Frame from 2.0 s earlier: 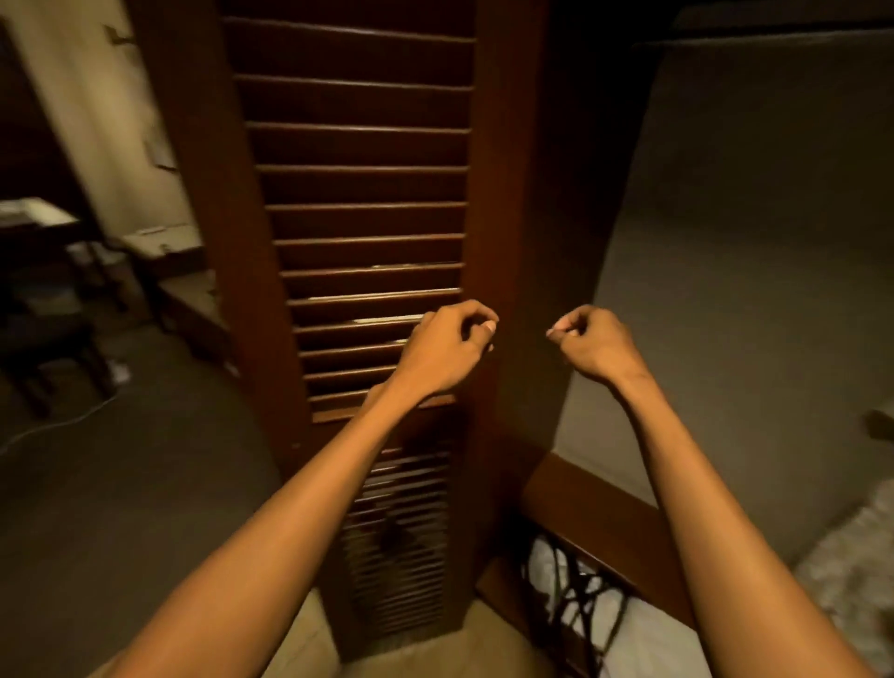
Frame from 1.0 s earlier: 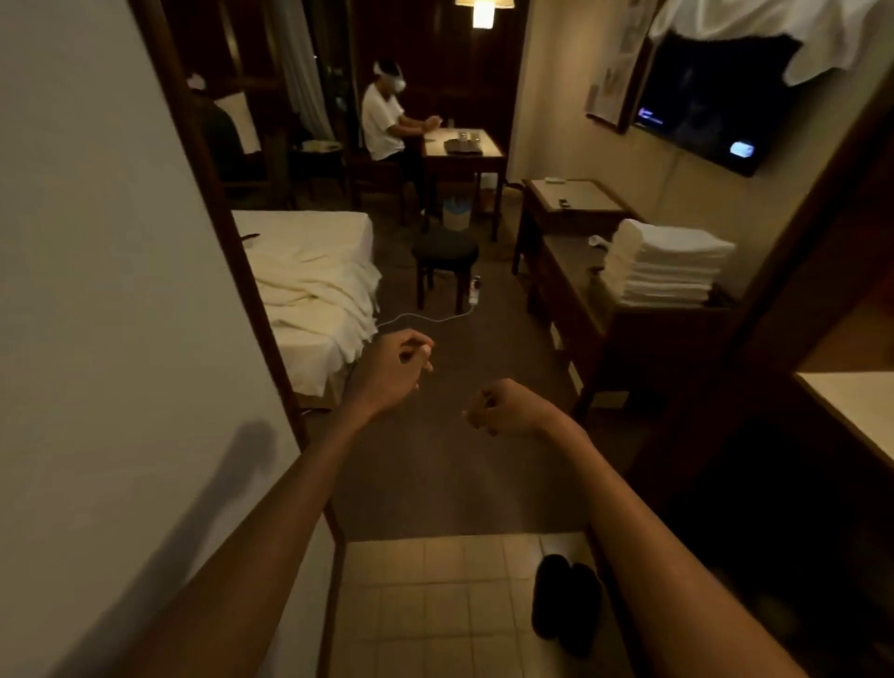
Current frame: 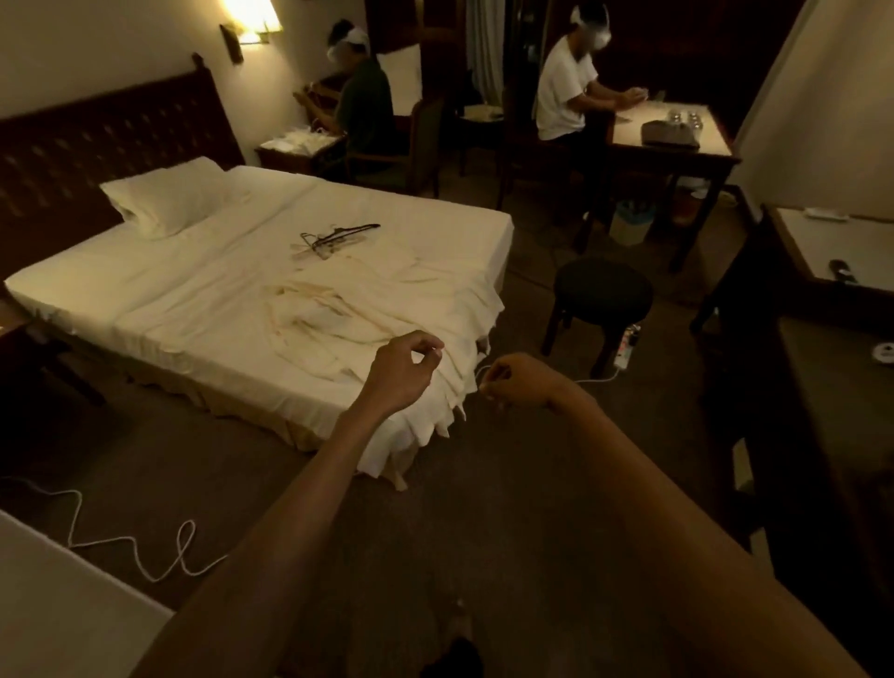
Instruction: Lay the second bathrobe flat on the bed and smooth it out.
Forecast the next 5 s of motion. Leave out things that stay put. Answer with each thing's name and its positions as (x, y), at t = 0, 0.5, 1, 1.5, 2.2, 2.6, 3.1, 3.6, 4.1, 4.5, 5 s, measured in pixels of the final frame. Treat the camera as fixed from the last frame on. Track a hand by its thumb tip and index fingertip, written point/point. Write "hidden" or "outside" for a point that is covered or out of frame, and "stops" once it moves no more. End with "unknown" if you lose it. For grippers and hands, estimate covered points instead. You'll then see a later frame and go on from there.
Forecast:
black hanger with metal hook: (351, 231) (351, 231) (351, 231) (351, 231) (351, 231) (351, 231) (340, 221) (311, 218) (277, 237) (282, 264) (310, 284)
left hand: (438, 351)/(443, 350) (430, 245)/(433, 246) (404, 206)/(405, 206) (366, 215)/(366, 216) (348, 218)/(347, 219) (341, 236)/(340, 236) (326, 214)/(323, 214) (303, 213)/(303, 218) (273, 245)/(278, 244) (283, 270)/(287, 269) (297, 263)/(300, 272)
right hand: (483, 388)/(483, 383) (460, 267)/(463, 268) (433, 213)/(436, 215) (404, 216)/(406, 215) (366, 218)/(369, 220) (355, 233)/(352, 230) (348, 221)/(346, 223) (317, 206)/(313, 206) (302, 224)/(307, 238) (296, 245)/(294, 249) (299, 260)/(299, 264)

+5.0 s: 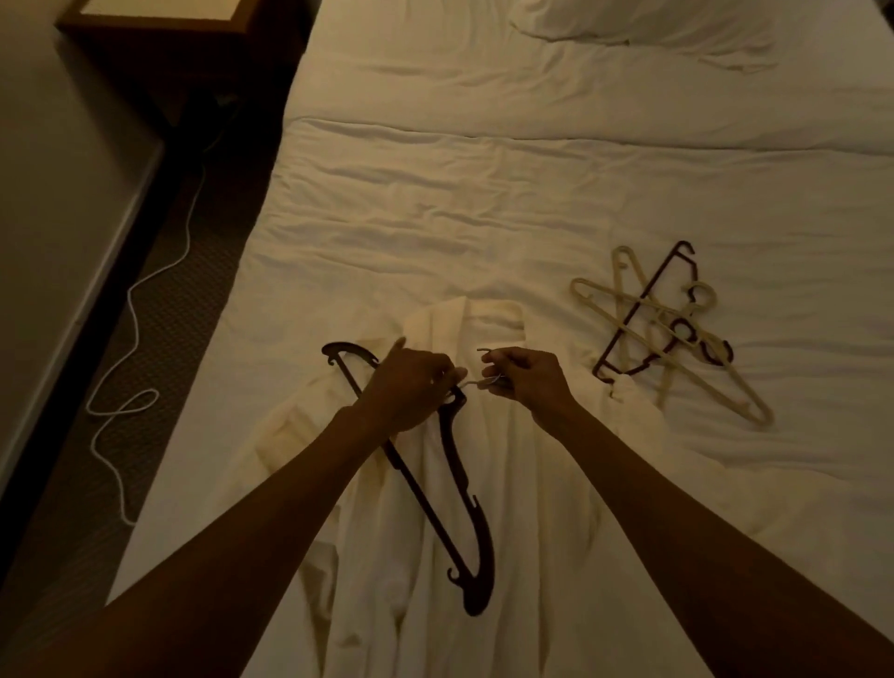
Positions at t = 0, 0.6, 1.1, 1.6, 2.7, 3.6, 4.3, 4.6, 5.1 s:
black hanger with metal hook: (426, 433) (435, 376) (442, 365) (437, 326) (445, 336) (480, 342) (498, 348) (484, 346) (482, 340)
white bathrobe with chest logo: (496, 517) (483, 470) (495, 462) (489, 444) (485, 493) (521, 499) (492, 511) (492, 511) (483, 526)
left hand: (461, 369)/(452, 384) (467, 337)/(467, 343) (477, 323)/(480, 328) (470, 282)/(473, 288) (477, 387)/(484, 380) (547, 382)/(546, 370) (502, 380)/(491, 365) (467, 435)/(433, 423) (373, 407)/(372, 404)
right hand: (495, 356)/(485, 360) (495, 318)/(495, 314) (497, 302)/(498, 302) (512, 289)/(516, 281) (520, 389)/(552, 364) (581, 356)/(582, 358) (531, 366)/(541, 350) (475, 367)/(469, 358) (457, 362)/(461, 363)

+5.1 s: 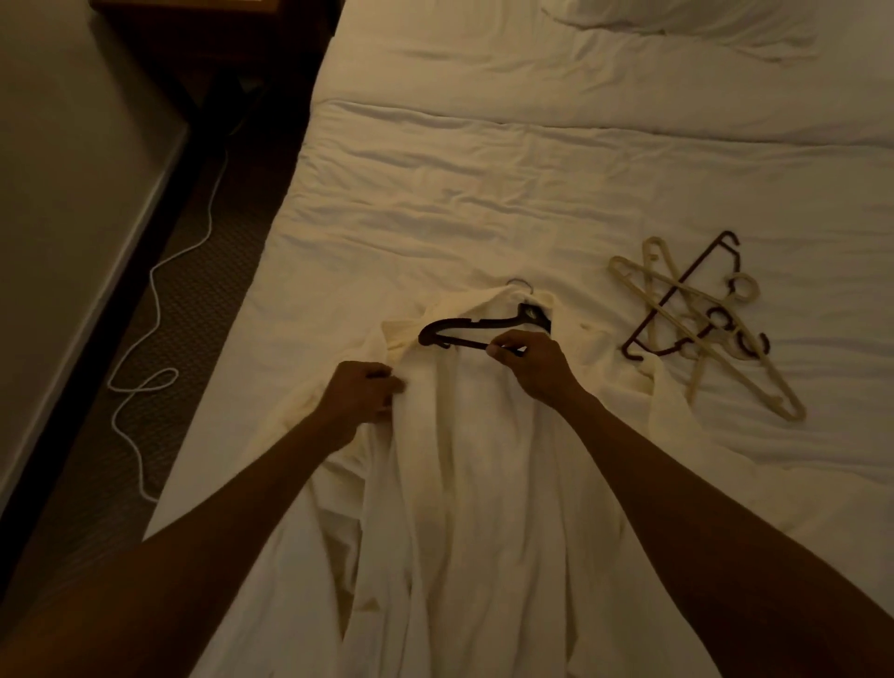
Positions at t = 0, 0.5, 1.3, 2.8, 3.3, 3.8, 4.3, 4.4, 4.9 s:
black hanger with metal hook: (513, 324) (507, 327) (528, 334) (517, 315) stops
white bathrobe with chest logo: (510, 510) (502, 504) (533, 476) (535, 454) (540, 454) (555, 520) (553, 607) (560, 617) (594, 646)
pile of beige and brown plastic hangers: (698, 315) (698, 315) (698, 315) (698, 315) (714, 291) stops
left hand: (404, 386)/(403, 383) (451, 361)/(441, 348) (523, 274)/(520, 264) (610, 334)/(604, 324) (602, 336)/(607, 327) (610, 378)/(599, 368) (609, 532)/(593, 550) (609, 560)/(597, 583) (618, 571)/(570, 549)
right hand: (488, 345)/(491, 347) (484, 349)/(482, 345) (537, 321)/(570, 301) (654, 345)/(664, 349) (673, 320)/(668, 310) (664, 401)/(697, 408) (634, 552)/(657, 542) (650, 551)/(659, 548) outside

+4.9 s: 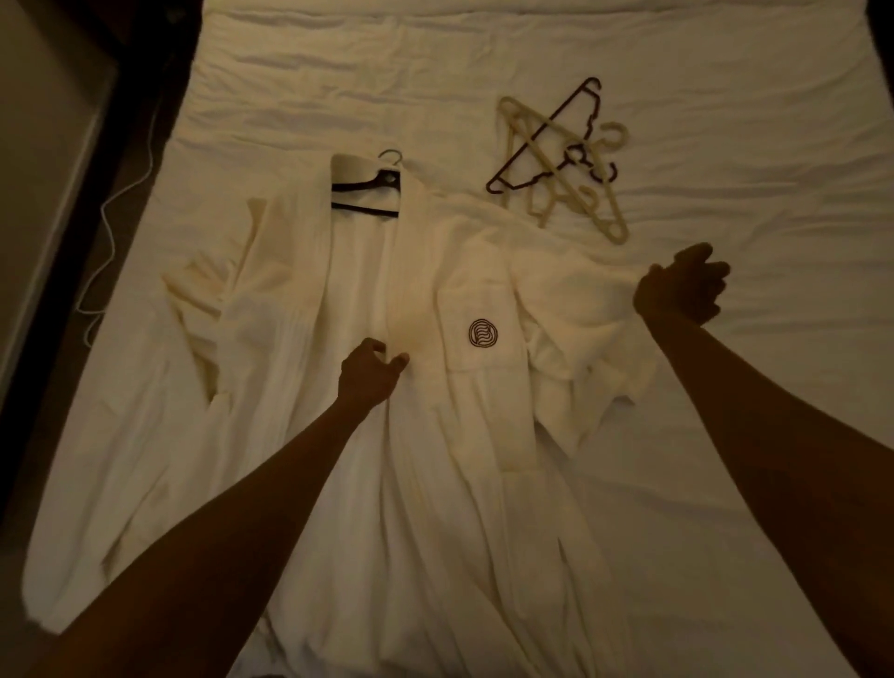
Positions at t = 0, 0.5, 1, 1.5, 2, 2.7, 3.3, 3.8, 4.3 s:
white bathrobe with chest logo: (398, 412) (383, 413) (352, 426) (346, 455) (329, 513) (311, 486) (312, 461) (289, 477) (326, 527)
left hand: (408, 353)/(384, 348) (413, 372)/(399, 397) (367, 394)/(362, 404) (378, 491)/(378, 495) (336, 594)/(341, 585) outside/(279, 666) (251, 539)/(230, 509) (216, 571)/(223, 552) outside/(258, 665)
right hand: (660, 266)/(691, 260) (474, 410)/(502, 408) (426, 516)/(465, 511) (432, 631)/(442, 612) outside/(333, 647) (400, 658)/(412, 637) (257, 485)/(260, 490) (227, 475)/(245, 484) (317, 554)/(331, 561)

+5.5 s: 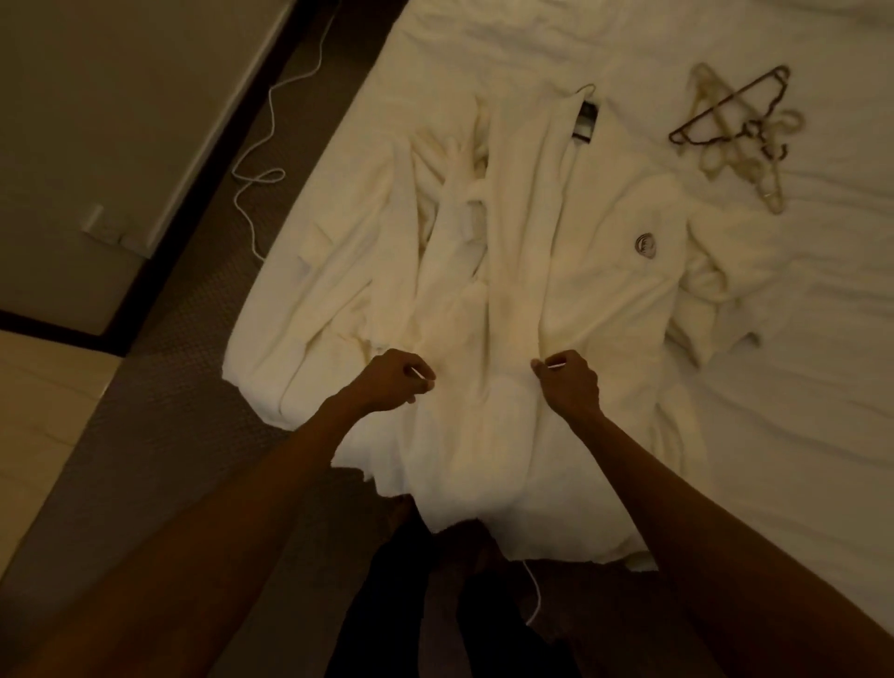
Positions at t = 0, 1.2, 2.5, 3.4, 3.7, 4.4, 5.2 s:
white bathrobe with chest logo: (538, 328) (542, 220) (562, 211) (532, 229) (521, 208) (533, 253) (550, 250)
left hand: (430, 386)/(430, 383) (429, 158)/(419, 152) (483, 105)/(485, 113) (408, 146)/(395, 142) (369, 57)/(363, 54) (455, 91)/(442, 89) (504, 137)/(500, 124)
right hand: (534, 359)/(548, 365) (496, 129)/(516, 110) (567, 90)/(569, 102) (518, 149)/(528, 180) (513, 105)/(522, 145) (545, 136)/(571, 145) (552, 167)/(570, 183)

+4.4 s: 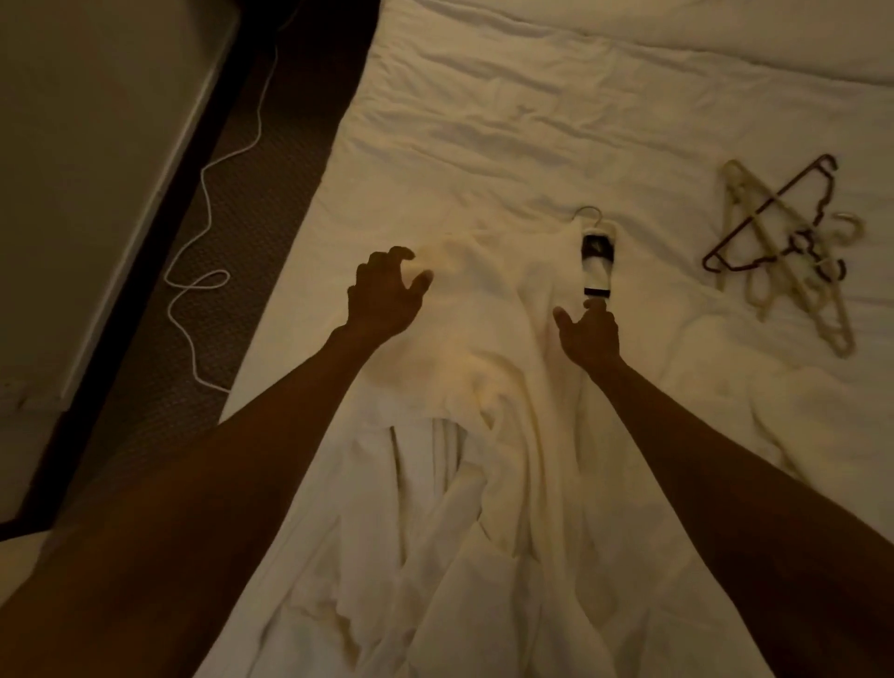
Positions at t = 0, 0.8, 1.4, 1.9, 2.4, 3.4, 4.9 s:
white bathrobe with chest logo: (552, 454) (576, 463) (587, 525) (578, 543) (574, 542) (574, 560) (562, 578)
left hand: (430, 272)/(411, 258) (504, 333)/(496, 308) (497, 513)/(477, 516) (491, 551)/(472, 535) (455, 612)/(470, 602) (501, 620)/(499, 619) (467, 488)/(471, 500)
right hand: (556, 308)/(588, 306) (571, 357)/(592, 361) (644, 482)/(670, 482) (546, 550)/(557, 544) (539, 574)/(560, 559) (577, 591)/(583, 573) (591, 561)/(582, 572)

